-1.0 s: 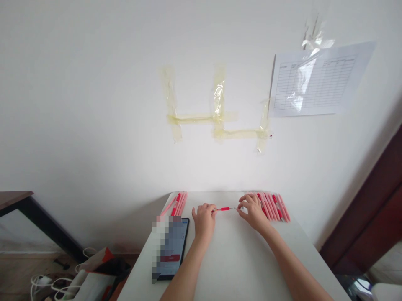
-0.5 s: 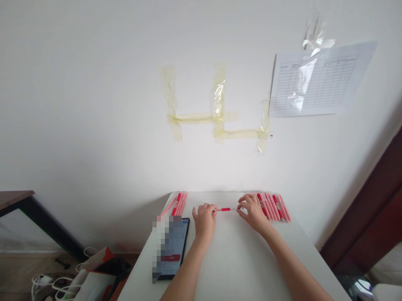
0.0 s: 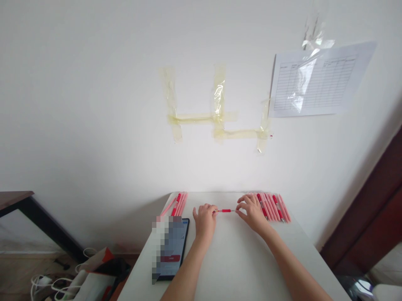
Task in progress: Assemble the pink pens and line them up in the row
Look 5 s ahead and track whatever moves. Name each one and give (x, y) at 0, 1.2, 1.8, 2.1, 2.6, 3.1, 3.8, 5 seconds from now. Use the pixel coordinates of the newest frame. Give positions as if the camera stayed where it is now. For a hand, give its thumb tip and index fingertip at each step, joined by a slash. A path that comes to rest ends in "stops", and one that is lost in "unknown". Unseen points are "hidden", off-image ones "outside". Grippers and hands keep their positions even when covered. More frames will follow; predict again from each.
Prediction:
right hand: (238, 210)/(238, 211) (236, 209)/(236, 210) (247, 207)/(242, 203) (245, 208)/(241, 206) (245, 207)/(242, 208) (240, 206)/(238, 206) (237, 208)/(235, 207) (236, 209)/(234, 210)

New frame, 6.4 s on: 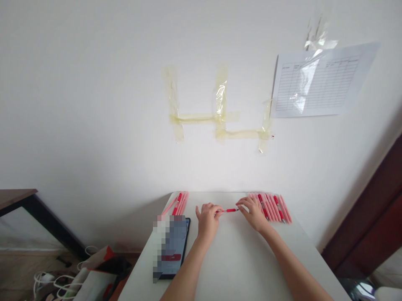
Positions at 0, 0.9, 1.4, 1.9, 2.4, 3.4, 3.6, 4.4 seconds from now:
pen with red grip: (226, 211) (227, 211) (227, 211) (227, 211) (228, 212) (230, 213) (231, 212) (241, 199)
right hand: (238, 206)/(236, 207) (239, 208)/(239, 213) (239, 208)/(238, 214) (238, 210)/(237, 213) (238, 208)/(239, 219) (236, 211)/(232, 212) (235, 213)/(229, 210) (241, 205)/(238, 200)

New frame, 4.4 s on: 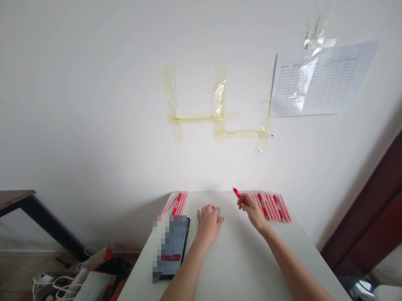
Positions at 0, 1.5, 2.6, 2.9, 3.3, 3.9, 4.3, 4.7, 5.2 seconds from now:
pen with red grip: (241, 198) (255, 203) (249, 203) (252, 198) (254, 197) (249, 202) stops
right hand: (240, 204)/(238, 199) (265, 189)/(261, 204) (246, 197)/(245, 196) (246, 199)/(249, 196) (251, 200)/(251, 197) (251, 206)/(250, 205) stops

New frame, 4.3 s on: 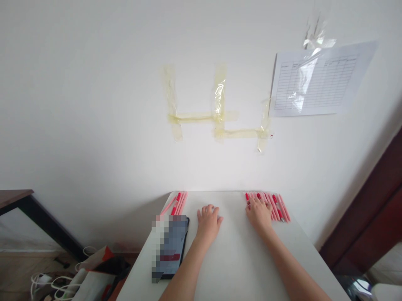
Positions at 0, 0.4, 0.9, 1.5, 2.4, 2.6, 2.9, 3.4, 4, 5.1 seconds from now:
pen with red grip: (249, 201) (249, 201) (248, 202) (260, 198) (262, 206) stops
pink pen barrel: (168, 206) (168, 206) (168, 206) (168, 206) (168, 206) (168, 206) (168, 206) (171, 200) (173, 194) (226, 216)
left hand: (220, 218)/(219, 211) (220, 218)/(219, 211) (220, 218)/(219, 211) (220, 218)/(219, 211) (220, 219)/(220, 211) (220, 223)/(221, 212) (210, 211)/(212, 202) (169, 203)/(169, 205) (172, 199)/(171, 199) (226, 217)/(227, 216)
right hand: (250, 205)/(249, 205) (251, 205)/(249, 205) (251, 206)/(250, 206) (263, 202)/(261, 203) (231, 215)/(226, 210) (232, 215)/(226, 209) (232, 215)/(227, 210) (233, 215)/(227, 210) (233, 215)/(227, 210) (232, 211)/(230, 213)

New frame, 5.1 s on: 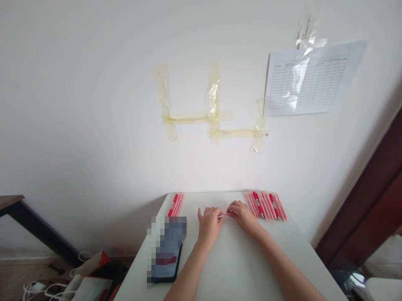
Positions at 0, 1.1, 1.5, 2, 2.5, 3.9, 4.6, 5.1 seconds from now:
left hand: (222, 217)/(223, 216) (213, 215)/(216, 216) stops
right hand: (229, 212)/(226, 213) (232, 208)/(229, 210) (232, 208)/(229, 210) (233, 207)/(229, 206) (233, 211)/(232, 210) (230, 214)/(227, 211) stops

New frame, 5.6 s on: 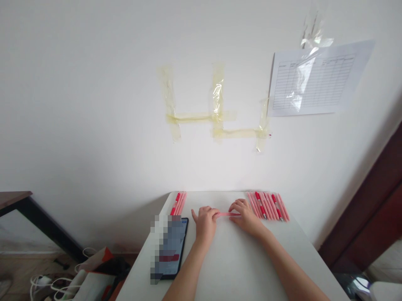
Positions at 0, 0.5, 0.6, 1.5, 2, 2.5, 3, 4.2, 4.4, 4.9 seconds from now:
pink pen barrel: (222, 214) (222, 213) (221, 213) (213, 209) (213, 210) (210, 209) (209, 208) hidden hidden hidden
left hand: (218, 215)/(221, 215) (216, 214)/(220, 215) (216, 214)/(219, 214) (209, 212)/(212, 211) (206, 215)/(211, 211) (203, 214)/(208, 211) (207, 212)/(208, 212) (212, 215)/(214, 209) (214, 216)/(216, 212) (212, 216)/(214, 216)
right hand: (232, 217)/(228, 212) (232, 213)/(231, 213) (233, 212)/(232, 212) (237, 209)/(236, 208) stops

